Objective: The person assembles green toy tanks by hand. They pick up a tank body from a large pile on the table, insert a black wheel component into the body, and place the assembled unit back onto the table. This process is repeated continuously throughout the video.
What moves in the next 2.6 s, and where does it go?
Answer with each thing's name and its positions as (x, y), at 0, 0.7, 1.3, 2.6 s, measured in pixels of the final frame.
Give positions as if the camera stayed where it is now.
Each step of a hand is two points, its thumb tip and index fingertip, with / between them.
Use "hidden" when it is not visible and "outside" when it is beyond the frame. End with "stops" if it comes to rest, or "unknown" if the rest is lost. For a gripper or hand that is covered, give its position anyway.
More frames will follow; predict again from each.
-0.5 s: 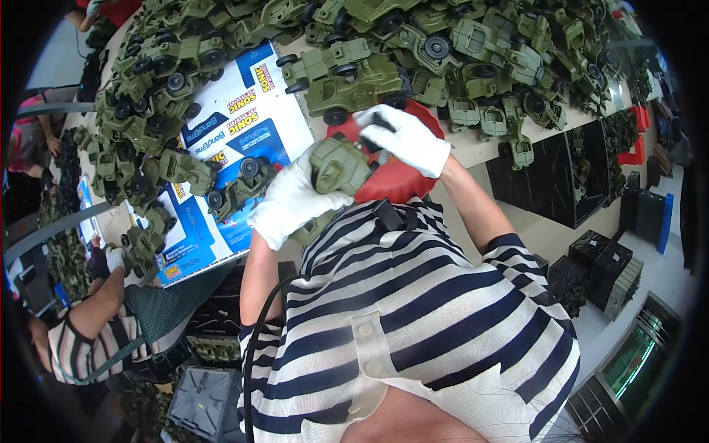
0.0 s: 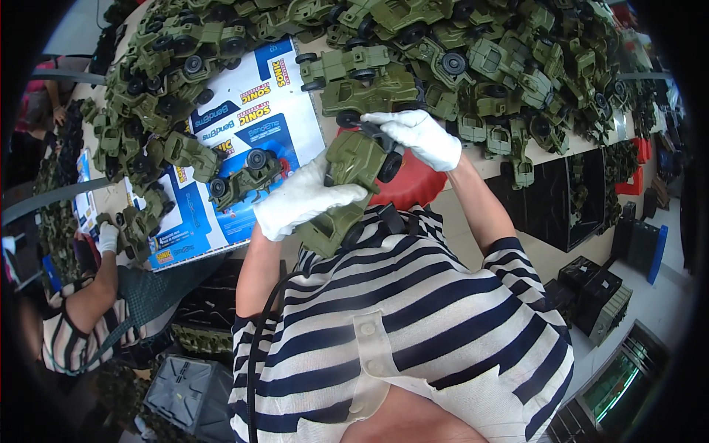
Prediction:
green toy jeep with black wheels: (347, 188) (347, 194) (356, 149) hidden
left hand: (363, 195)/(356, 153) (360, 189)/(356, 160) (348, 138)/(342, 113) (227, 165)/(226, 157)
right hand: (383, 133)/(364, 119) (390, 139)/(369, 122) (352, 120)/(358, 100) unknown

